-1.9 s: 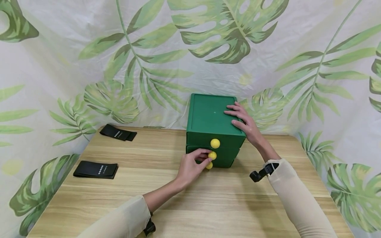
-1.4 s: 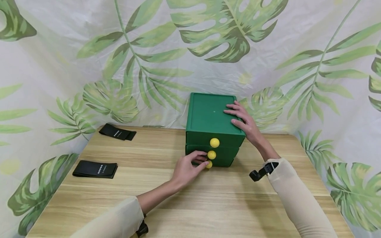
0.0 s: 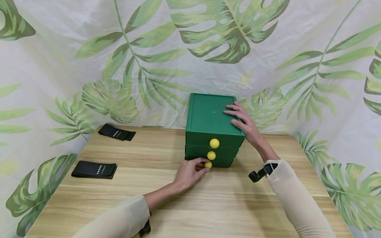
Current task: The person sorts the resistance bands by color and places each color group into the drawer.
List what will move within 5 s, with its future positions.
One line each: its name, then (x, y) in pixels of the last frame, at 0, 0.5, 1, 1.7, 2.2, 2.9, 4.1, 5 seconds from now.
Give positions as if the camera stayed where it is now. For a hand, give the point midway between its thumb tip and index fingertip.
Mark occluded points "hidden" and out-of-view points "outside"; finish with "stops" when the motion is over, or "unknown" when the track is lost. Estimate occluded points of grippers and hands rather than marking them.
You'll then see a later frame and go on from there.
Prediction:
green drawer with yellow knob: (212, 163) (212, 163) (210, 170) (211, 176) stops
left hand: (202, 165) (202, 167) (202, 176) (203, 187) (203, 193) (195, 196) (145, 160) (120, 160)

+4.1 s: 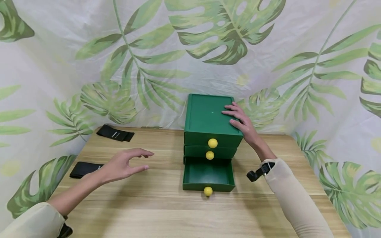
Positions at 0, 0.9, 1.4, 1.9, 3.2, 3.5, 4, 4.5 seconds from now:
black resistance band: (86, 169) (86, 169) (105, 169) (103, 169) (111, 167) (114, 164) (118, 167) (138, 159)
left hand: (144, 160) (119, 160) (110, 170) (108, 172) (114, 167) (117, 163) (121, 158) (129, 153)

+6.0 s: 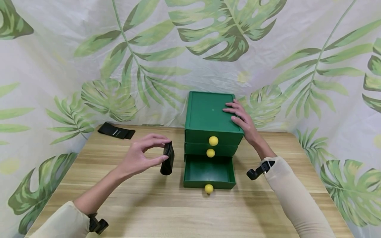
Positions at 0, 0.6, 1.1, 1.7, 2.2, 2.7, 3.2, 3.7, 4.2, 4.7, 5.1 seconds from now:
black resistance band: (168, 159) (181, 157) (190, 159) (205, 163) (211, 169) (212, 175) stops
left hand: (162, 150) (178, 149) (188, 154) (206, 164) (211, 170) (212, 170) (199, 168) (172, 160) (151, 150) (135, 139) (129, 135)

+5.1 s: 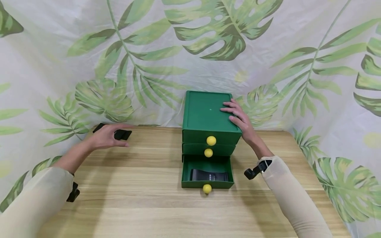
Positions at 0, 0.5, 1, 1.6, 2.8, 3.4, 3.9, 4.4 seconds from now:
black resistance band: (118, 134) (118, 134) (117, 132) (119, 134) (117, 138) (119, 138) (121, 137) (126, 141)
left hand: (126, 136) (121, 135) (120, 136) (119, 135) (115, 139) (118, 138) (123, 140) (128, 142)

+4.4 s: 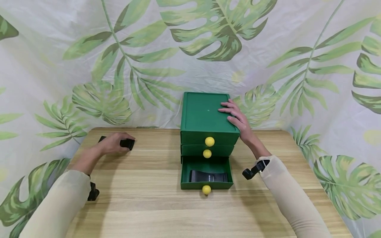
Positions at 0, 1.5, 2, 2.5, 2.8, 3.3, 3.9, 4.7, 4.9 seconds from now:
black resistance band: (123, 143) (129, 149) (142, 146) (148, 146) (150, 148) (156, 150) (165, 155) (182, 161) (187, 160)
left hand: (126, 144) (131, 140) (135, 138) (141, 138) (146, 139) (153, 143) (161, 148) (180, 156) (185, 158)

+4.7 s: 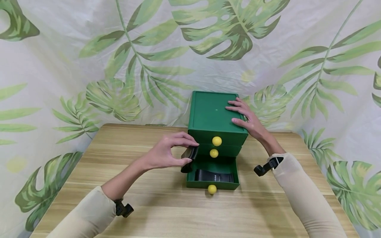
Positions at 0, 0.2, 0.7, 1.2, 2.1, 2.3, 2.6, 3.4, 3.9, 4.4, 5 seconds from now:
black resistance band: (189, 158) (194, 158) (200, 162) (207, 167) (207, 171) stops
left hand: (187, 154) (192, 156) (201, 164) (208, 169) (210, 171) (209, 174) (209, 185) (205, 193) (206, 193) (206, 187) (206, 179)

